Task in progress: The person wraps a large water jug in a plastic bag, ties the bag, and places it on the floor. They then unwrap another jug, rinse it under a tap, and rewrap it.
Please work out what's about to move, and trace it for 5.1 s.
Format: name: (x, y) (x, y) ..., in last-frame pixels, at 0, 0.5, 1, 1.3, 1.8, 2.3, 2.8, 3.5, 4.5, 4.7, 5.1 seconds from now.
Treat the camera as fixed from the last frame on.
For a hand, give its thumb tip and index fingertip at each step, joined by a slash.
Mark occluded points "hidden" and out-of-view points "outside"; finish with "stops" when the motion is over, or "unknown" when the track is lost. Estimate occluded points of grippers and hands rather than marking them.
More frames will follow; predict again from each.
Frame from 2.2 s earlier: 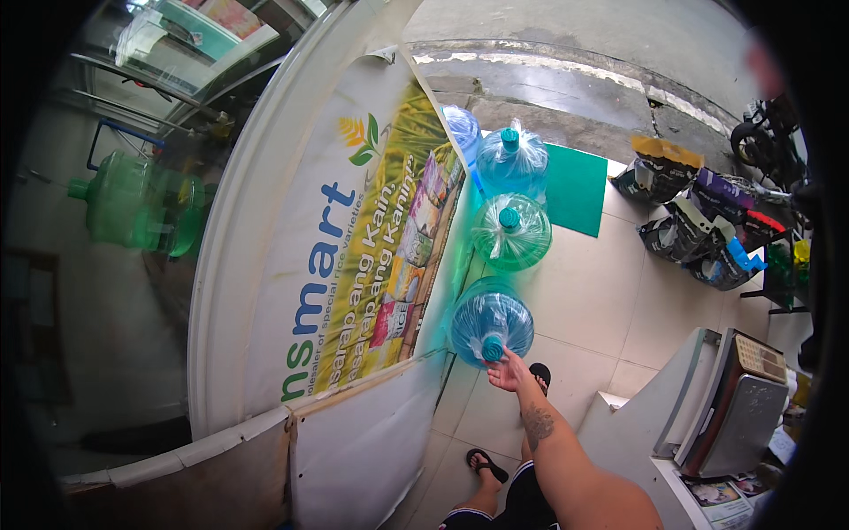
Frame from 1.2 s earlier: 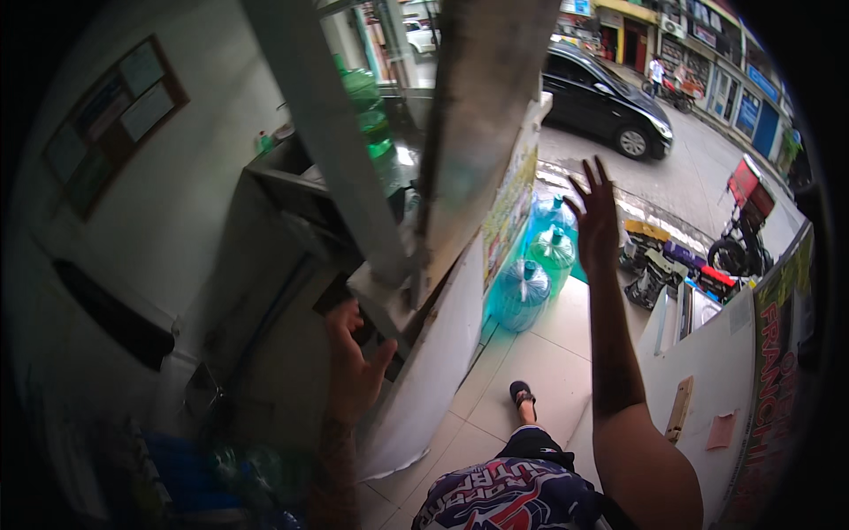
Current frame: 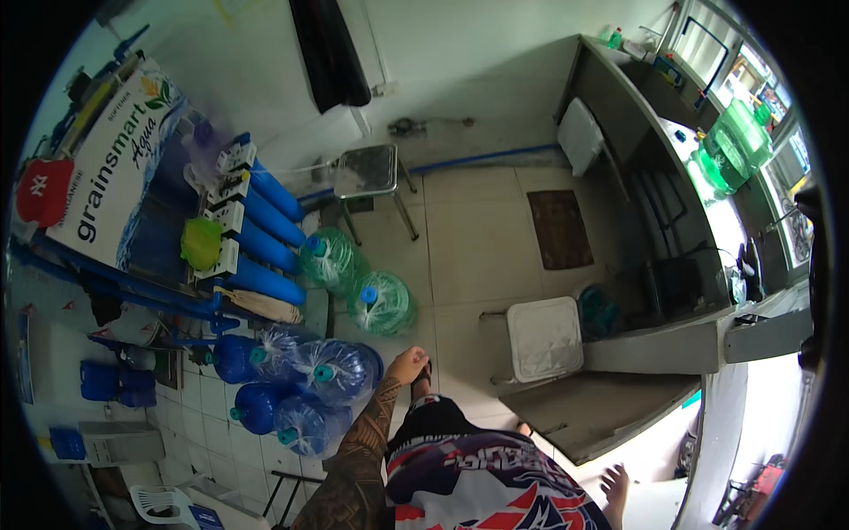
green water jug with blue cap: (382, 303) (382, 303) (381, 306) (383, 293) (424, 212) (543, 73) (629, 22) (627, 61) (609, 48) (608, 53) (604, 59)
clear plastic bag: (382, 301) (382, 301) (382, 301) (386, 288) (427, 207) (549, 73) (646, 32) (640, 69) (620, 51) stops
left hand: (425, 360)/(419, 354) (353, 367)/(346, 362) (381, 317)/(369, 307) (377, 298)/(367, 287) (417, 213)/(417, 200) (533, 67)/(539, 61) outside (590, 16)/(590, 17) (562, 22)/(566, 17) (558, 26)/(562, 21) (555, 29)/(559, 21)
right hand: (621, 467)/(615, 466) (516, 448)/(519, 451) (538, 404)/(538, 415) (563, 374)/(559, 387) (565, 241)/(564, 255) (568, 276)/(564, 290) (614, 152)/(611, 164) (664, 104)/(671, 110) (661, 73)/(663, 79) (660, 57)/(661, 64) (660, 67)/(659, 70)

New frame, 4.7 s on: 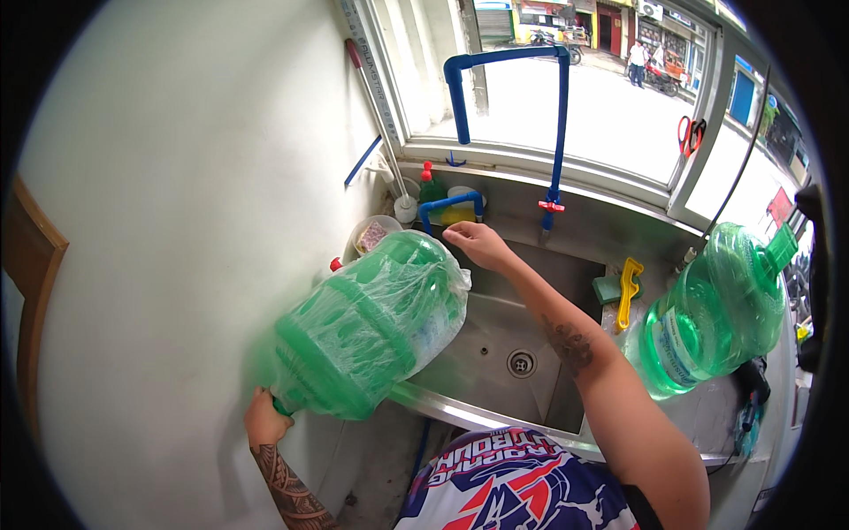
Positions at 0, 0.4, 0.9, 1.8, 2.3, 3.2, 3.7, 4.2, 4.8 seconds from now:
green water jug with blue cap: (369, 327) (379, 340) (390, 354) (395, 361) (402, 362) (420, 365) (394, 372) (362, 334) (442, 349)
clear plastic bag: (385, 311) (393, 334) (403, 346) (411, 344) (420, 348) (430, 348) (417, 350) (370, 346) (417, 336)
left hand: (286, 425)/(273, 393) (289, 423)/(273, 398) (291, 418)/(281, 399) (278, 406)/(279, 391) (278, 408)/(279, 398) (319, 409)/(308, 392) (308, 418)/(300, 409) (344, 444)/(323, 433) (377, 421)/(347, 407)
right hand: (446, 235)/(450, 232) (471, 267)/(473, 270) (453, 292)/(445, 267) (470, 286)/(467, 285) (490, 268)/(487, 268) (504, 265)/(504, 265) (556, 282)/(557, 283) (544, 390)/(544, 390) (494, 343)/(497, 332)

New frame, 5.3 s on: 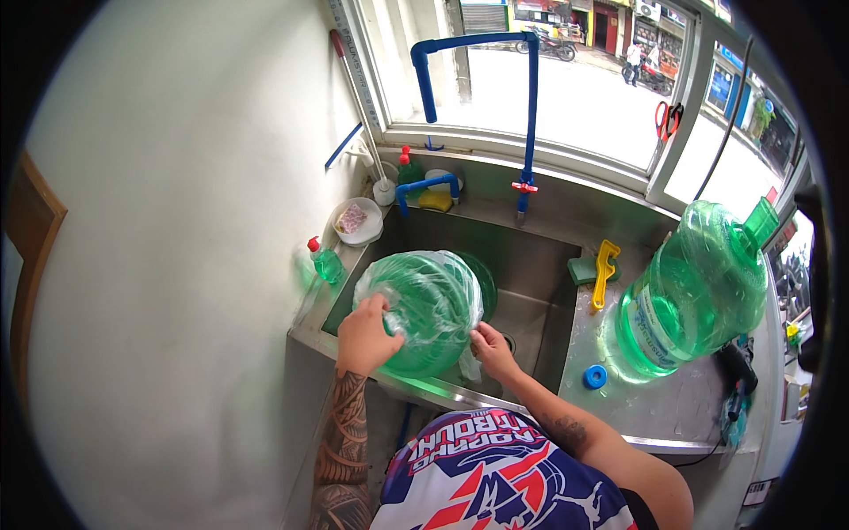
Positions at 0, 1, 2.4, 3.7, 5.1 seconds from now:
green water jug with blue cap: (424, 311) (501, 297) (501, 297) (465, 272) (407, 303)
clear plastic bag: (422, 302) (514, 320) (470, 347) (506, 361) (479, 393)
left hand: (398, 333)/(383, 309) (503, 304)/(495, 265) (418, 351)/(423, 323) (435, 263)/(416, 240) (392, 299)/(364, 279)
right hand: (471, 331)/(471, 341) (534, 277)/(541, 285) (507, 364)/(516, 348) (521, 372)/(530, 358) (484, 401)/(484, 391)

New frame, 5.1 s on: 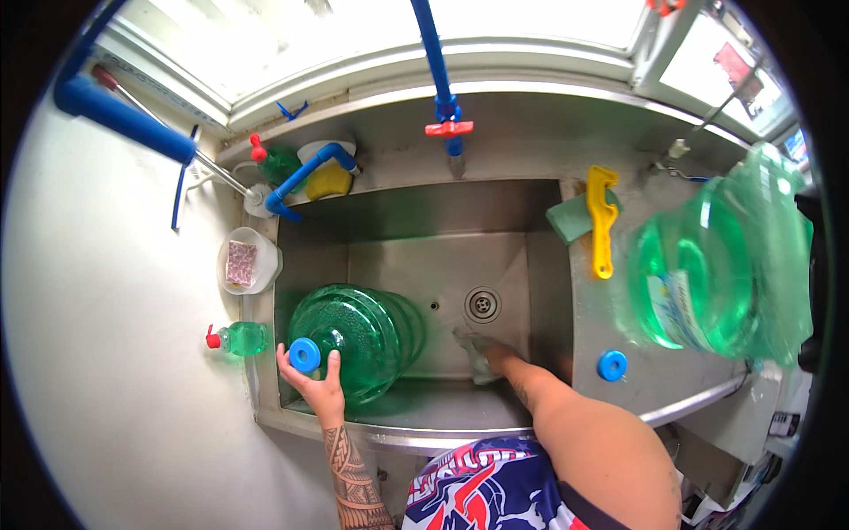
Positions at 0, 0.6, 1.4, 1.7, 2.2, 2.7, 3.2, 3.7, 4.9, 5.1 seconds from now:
clear plastic bag: (478, 354) (587, 407) (648, 431) (650, 403) (641, 397) stops
clear plastic bag: hidden hidden outside outside outside outside outside outside outside (670, 526)
left hand: (331, 355)/(286, 349) (509, 403)/(509, 372) (613, 420)/(632, 398) (615, 416)/(646, 387) (615, 415)/(645, 389) (657, 448)/(674, 431) (611, 522)/(620, 516) outside/(568, 527) outside outside
right hand: (486, 365)/(482, 351) (589, 451)/(609, 427) (648, 447)/(662, 441) (647, 415)/(660, 409) (619, 424)/(621, 422) (565, 494)/(562, 493) outside outside outside outside

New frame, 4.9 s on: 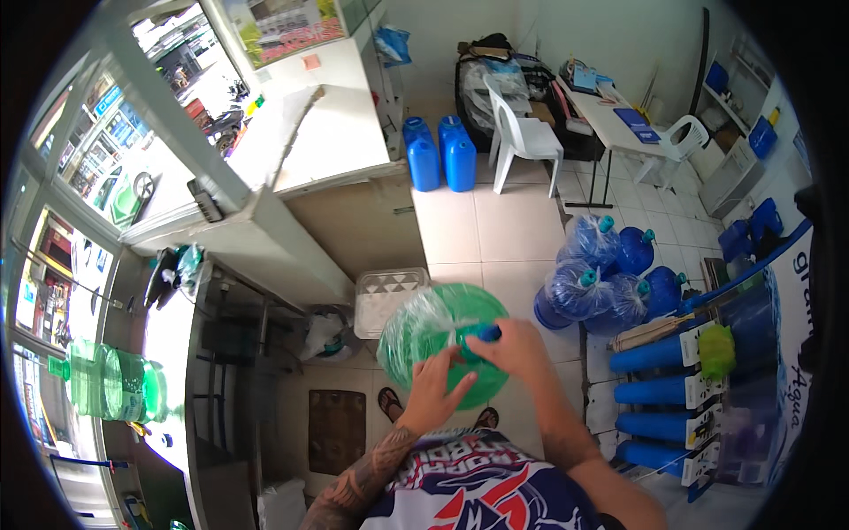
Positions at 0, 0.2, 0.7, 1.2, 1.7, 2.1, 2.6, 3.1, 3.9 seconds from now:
green water jug with blue cap: (444, 344) (401, 313) (375, 303) (361, 322) (362, 283) (356, 262) (340, 291) (310, 333) (312, 377)
clear plastic bag: (424, 331) (380, 301) (359, 294) (349, 327) (350, 279) (357, 258) (336, 295) (298, 333) (298, 374)
teal plastic neck seal: (467, 339) (394, 304) (366, 284) (287, 262) (333, 379) (332, 348) (318, 370) (303, 387) (268, 418)
left hand: (468, 376)/(456, 350) (405, 323)/(396, 309) (354, 285)/(351, 287) (286, 282)/(288, 275) (321, 366)/(315, 365) (331, 327)/(321, 318) (307, 348)/(304, 346) (276, 360)/(276, 357) (255, 393)/(250, 386)
right hand: (470, 344)/(492, 342) (394, 308)/(425, 305) (363, 288)/(386, 278) (359, 301)/(351, 281) (372, 216)/(372, 201) (364, 183)/(362, 171) (361, 193)/(349, 179) (306, 271)/(303, 259) (283, 354)/(279, 344)

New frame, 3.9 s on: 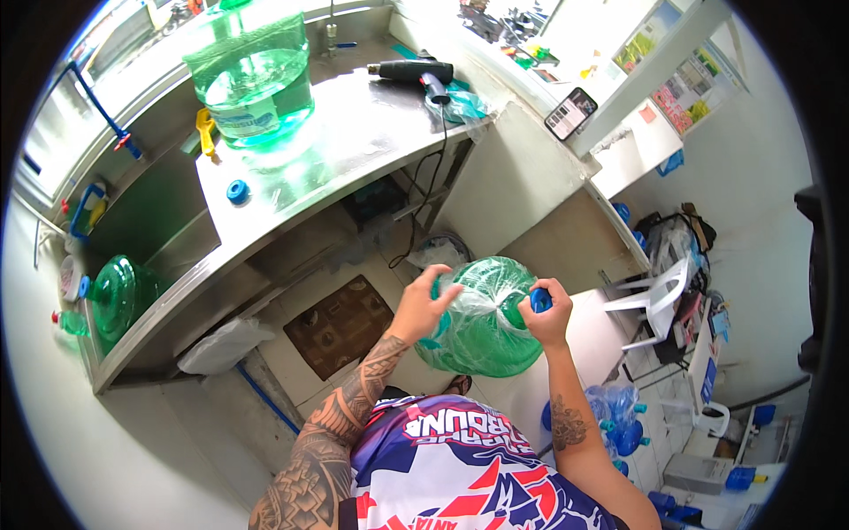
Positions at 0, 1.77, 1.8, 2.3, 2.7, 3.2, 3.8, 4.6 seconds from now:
green water jug with blue cap: (483, 318) (442, 330) (444, 328) (461, 321) (449, 303) (437, 303) (434, 306) (460, 297)
clear plastic bag: (480, 305) (448, 324) (450, 323) (477, 328) (463, 311) (450, 304) (449, 307) (476, 293)
teal plastic neck seal: (436, 318) (383, 343) (385, 341) (384, 352) (384, 360) (384, 370) (385, 348) (421, 375)
left hand: (461, 291)/(451, 275) (387, 316)/(380, 309) (389, 312)/(382, 307) (436, 346)/(432, 349) (453, 335)/(447, 339) (401, 342)/(379, 327) (394, 318)/(390, 310) (442, 345)/(440, 344)
right hand: (526, 297)/(535, 289) (518, 397)/(514, 389) (518, 397)/(513, 390) (515, 399)/(506, 404) (505, 359)/(488, 364) (485, 341)/(466, 355) (499, 342)/(472, 358) (511, 326)/(483, 341)

